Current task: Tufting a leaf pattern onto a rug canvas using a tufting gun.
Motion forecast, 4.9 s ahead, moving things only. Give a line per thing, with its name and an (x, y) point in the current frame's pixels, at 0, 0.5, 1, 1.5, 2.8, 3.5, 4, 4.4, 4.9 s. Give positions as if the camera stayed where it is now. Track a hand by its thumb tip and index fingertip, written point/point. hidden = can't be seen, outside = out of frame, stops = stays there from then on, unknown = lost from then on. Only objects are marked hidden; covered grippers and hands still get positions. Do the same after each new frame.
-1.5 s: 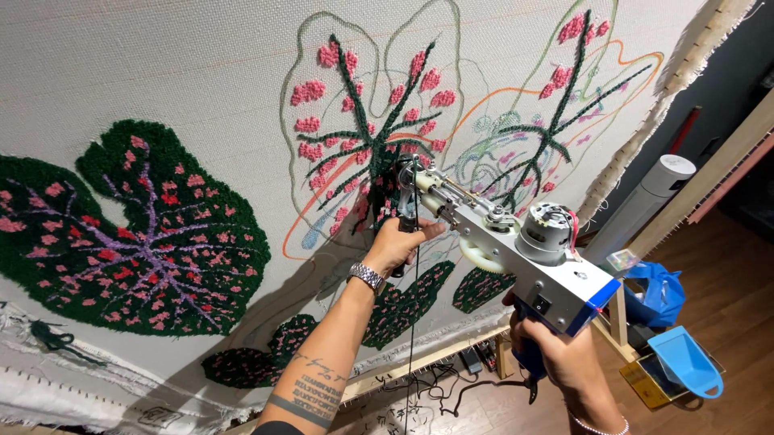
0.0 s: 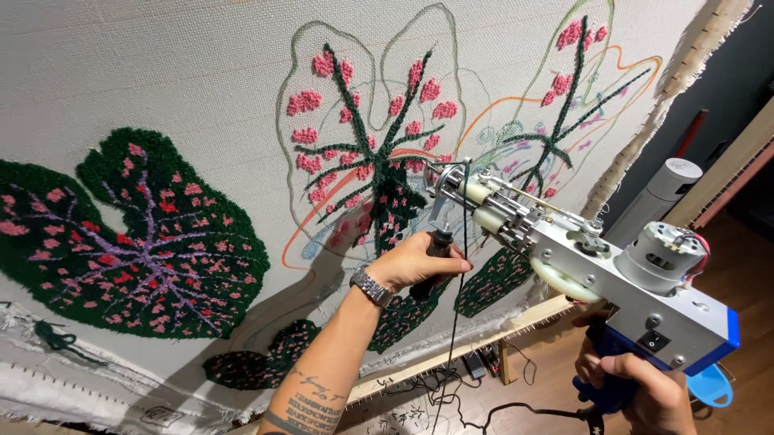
silver and blue tufting gun: (587, 272) (571, 263) (544, 249) (535, 249) (600, 271) (605, 268) (584, 266) (575, 261) (562, 252)
left hand: (466, 266)/(460, 265) (451, 266)/(448, 265) (454, 234)/(446, 236) (445, 226)/(447, 226) (421, 192)/(410, 180) (385, 163)/(383, 162) (448, 244)/(459, 239) (444, 259)/(462, 257) (440, 243)/(452, 246)
right hand: (614, 362)/(591, 334) (592, 347)/(581, 333) (560, 326)/(549, 306) (549, 324)/(534, 303) (630, 366)/(603, 332) (628, 365)/(607, 336) (612, 358)/(589, 329) (604, 346)/(590, 329) (586, 337)/(574, 307)

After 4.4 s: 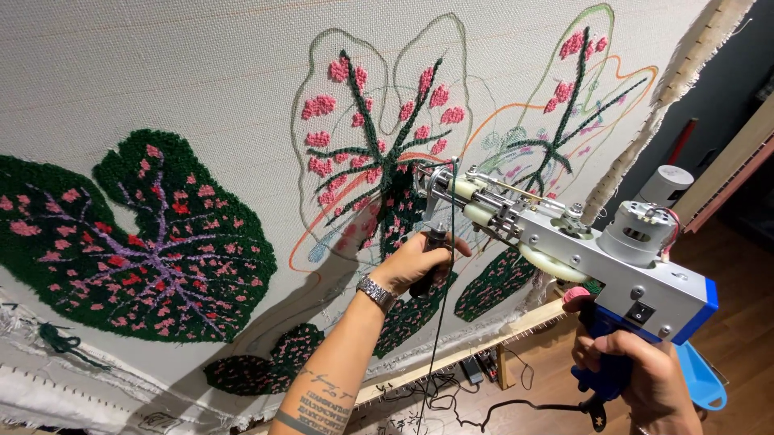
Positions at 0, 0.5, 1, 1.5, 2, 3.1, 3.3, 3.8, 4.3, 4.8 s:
silver and blue tufting gun: (574, 257) (562, 249) (517, 244) (519, 240) (561, 246) (574, 254) (576, 253) (565, 240) (512, 244) (525, 238)
left hand: (449, 256)/(466, 255) (445, 242)/(456, 244) (419, 221)/(427, 227) (423, 214)/(427, 222) (438, 241)/(456, 243) (456, 262)/(454, 267) (459, 263)/(457, 265) (458, 242)/(458, 248) (433, 224)/(436, 227) (437, 226)/(437, 224)
right hand: (604, 339)/(589, 323) (586, 330)/(574, 302) (535, 327)/(538, 318) (533, 314)/(529, 302) (586, 329)/(575, 313) (605, 336)/(588, 321) (605, 336)/(591, 323) (596, 325)/(581, 308) (528, 322)/(533, 301) (536, 316)/(526, 299)

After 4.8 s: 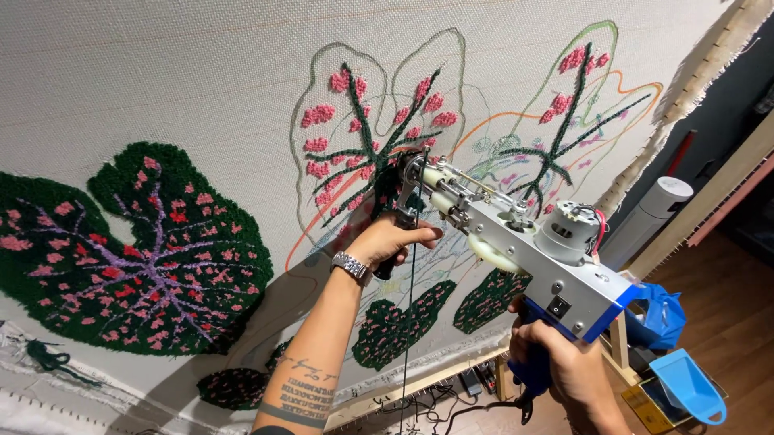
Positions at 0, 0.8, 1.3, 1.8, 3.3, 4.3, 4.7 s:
silver and blue tufting gun: (518, 247) (575, 262) (608, 278) (628, 285) (554, 284) (547, 281) (539, 272)
left hand: (430, 233)/(431, 232) (451, 251)/(455, 255) (478, 261)/(470, 268) (411, 182)/(432, 186) (430, 275)/(443, 282) (441, 281)/(437, 283) (445, 274)/(437, 281)
right hand: (528, 326)/(518, 308) (600, 351)/(581, 322) (637, 369)/(608, 327) (648, 379)/(611, 332) (588, 366)/(576, 357) (578, 358)/(567, 350) (568, 351)/(564, 353)

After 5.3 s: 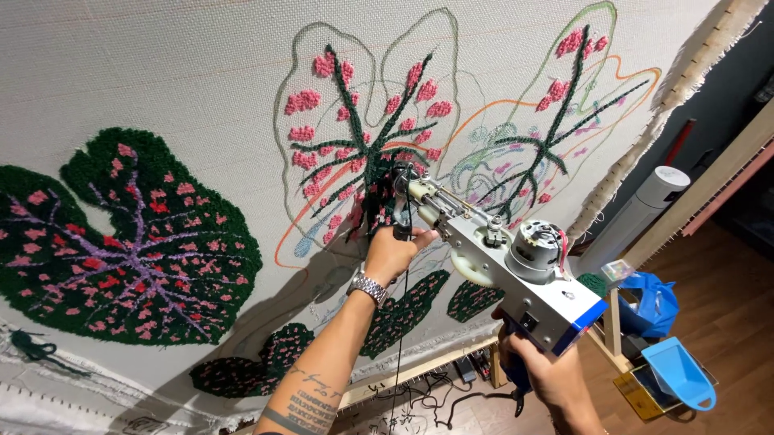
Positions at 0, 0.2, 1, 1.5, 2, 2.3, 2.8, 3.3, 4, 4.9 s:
silver and blue tufting gun: (496, 261) (495, 260) (509, 259) (554, 284) (554, 287) (564, 289) (551, 286) (549, 285) (519, 276) (548, 295)
left hand: (436, 236)/(422, 236) (435, 235)/(419, 239) (438, 230)/(422, 235) (433, 269)/(434, 270) (439, 270)/(436, 273) (447, 278)/(435, 283) (452, 283)/(452, 283) (454, 285)/(450, 284) (440, 255)/(428, 259) (460, 279)/(430, 287)
right hand: (515, 338)/(515, 331) (513, 336)/(511, 325) (524, 333)/(519, 328) (574, 369)/(559, 339) (574, 371)/(564, 354) (582, 374)/(562, 343) (572, 369)/(562, 351) (572, 366)/(560, 351) (527, 354)/(514, 327) (569, 379)/(554, 356)

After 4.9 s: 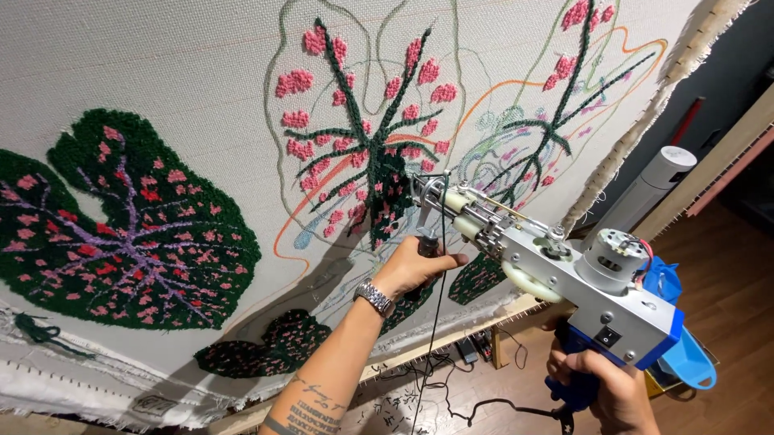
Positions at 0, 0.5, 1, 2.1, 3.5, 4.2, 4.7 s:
silver and blue tufting gun: (554, 274) (545, 268) (518, 257) (516, 246) (569, 264) (561, 258) (526, 245)
left hand: (464, 261)/(433, 270) (457, 257)/(428, 262) (444, 235)/(426, 244) (441, 222)/(430, 224) (452, 255)/(454, 263) (448, 259)/(448, 263) (446, 225)/(442, 225)
right hand: (576, 358)/(560, 336) (567, 350)/(551, 330) (529, 337)/(517, 315) (531, 323)/(516, 300) (593, 349)/(579, 329) (584, 343)/(570, 334) (545, 322)/(537, 301)

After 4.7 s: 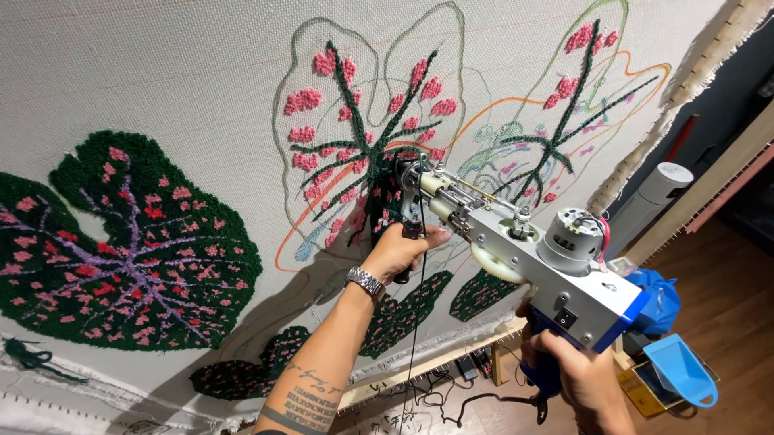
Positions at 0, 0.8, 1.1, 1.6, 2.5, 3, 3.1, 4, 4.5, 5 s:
silver and blue tufting gun: (525, 259) (570, 269) (590, 277) (557, 281) (513, 266) (516, 262) (518, 261) (580, 281) (608, 290) (604, 291)
left hand: (447, 238)/(443, 238) (448, 261)/(450, 262) (463, 269)/(455, 268) (455, 284)/(454, 280) (446, 250)/(437, 254) (441, 245)/(434, 241) (440, 242)/(439, 241) (461, 270)/(453, 268) (406, 185)/(388, 175) (411, 200)/(397, 193)
right hand: (544, 335)/(536, 314) (595, 358)/(578, 329) (610, 365)/(582, 329) (582, 363)/(569, 347) (533, 345)/(526, 325) (529, 337)/(516, 317) (533, 335)/(519, 314) (605, 370)/(584, 341) (619, 381)/(600, 341) (617, 385)/(587, 345)

